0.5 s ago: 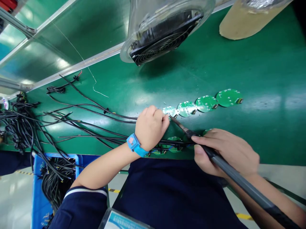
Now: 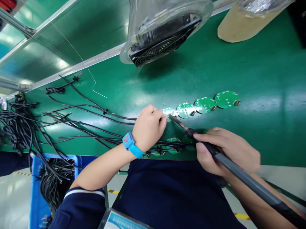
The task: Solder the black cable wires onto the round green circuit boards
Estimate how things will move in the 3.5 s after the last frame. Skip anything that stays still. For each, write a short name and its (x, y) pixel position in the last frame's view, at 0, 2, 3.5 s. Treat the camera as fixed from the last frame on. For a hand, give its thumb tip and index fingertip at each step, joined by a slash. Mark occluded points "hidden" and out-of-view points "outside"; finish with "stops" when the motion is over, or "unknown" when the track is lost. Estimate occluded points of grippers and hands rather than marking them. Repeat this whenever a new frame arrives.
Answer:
grey soldering iron: (232, 167) hidden (282, 176)
black cable: (93, 104) (100, 107) (100, 107)
black cable: (61, 88) (33, 81) (102, 115)
left hand: (165, 117)/(162, 122) (55, 91)/(60, 91) (183, 112)/(176, 118)

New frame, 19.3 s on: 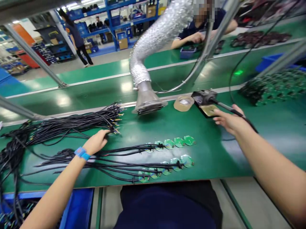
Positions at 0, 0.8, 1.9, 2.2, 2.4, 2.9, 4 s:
grey soldering iron: (229, 109) (263, 131) (241, 175) (239, 175) (238, 174) (237, 175) (236, 173)
black cable: hidden (112, 134) (126, 135) stops
black cable: hidden (129, 132) (141, 130) stops
left hand: (104, 139)/(106, 132) (167, 131)/(167, 130) (181, 145)/(179, 148) (182, 144)/(179, 148) (182, 144)/(179, 148) (181, 144)/(178, 148) (180, 143)/(179, 145)
right hand: (213, 108)/(215, 109) (242, 123)/(250, 122) (213, 162)/(214, 158) (211, 162)/(212, 157) stops

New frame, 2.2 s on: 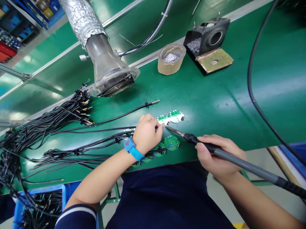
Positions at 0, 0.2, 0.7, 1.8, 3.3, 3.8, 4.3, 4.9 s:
grey soldering iron: (229, 157) (227, 158) (226, 161) (224, 158) (256, 149) (261, 154) (250, 157) (243, 159)
left hand: (163, 125)/(159, 130) (162, 125)/(159, 130) (162, 124)/(159, 130) (161, 124)/(159, 127) (155, 108)/(152, 103) (171, 114)/(169, 113) (176, 120)/(172, 124) (177, 120)/(171, 125)
right hand: (195, 144)/(196, 139) (194, 144)/(195, 139) (196, 145)/(195, 141) (194, 143)/(193, 138) (229, 137)/(234, 131) (229, 139)/(233, 138) (213, 141)/(215, 137) (210, 141)/(211, 138)

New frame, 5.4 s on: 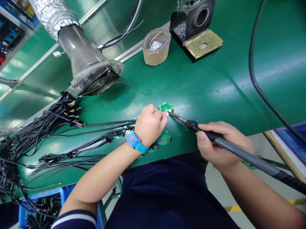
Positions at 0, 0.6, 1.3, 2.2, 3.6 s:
grey soldering iron: (232, 148) (234, 146) (227, 146) outside (221, 14)
black cable: (96, 124) (96, 124) (96, 125) (85, 131) hidden
left hand: (165, 113)/(161, 119) (163, 112)/(160, 118) (162, 111)/(162, 115) (159, 110)/(158, 115) (119, 127)/(118, 115)
right hand: (197, 131)/(198, 127) (200, 131)/(201, 127) (194, 130)/(193, 125) outside unknown

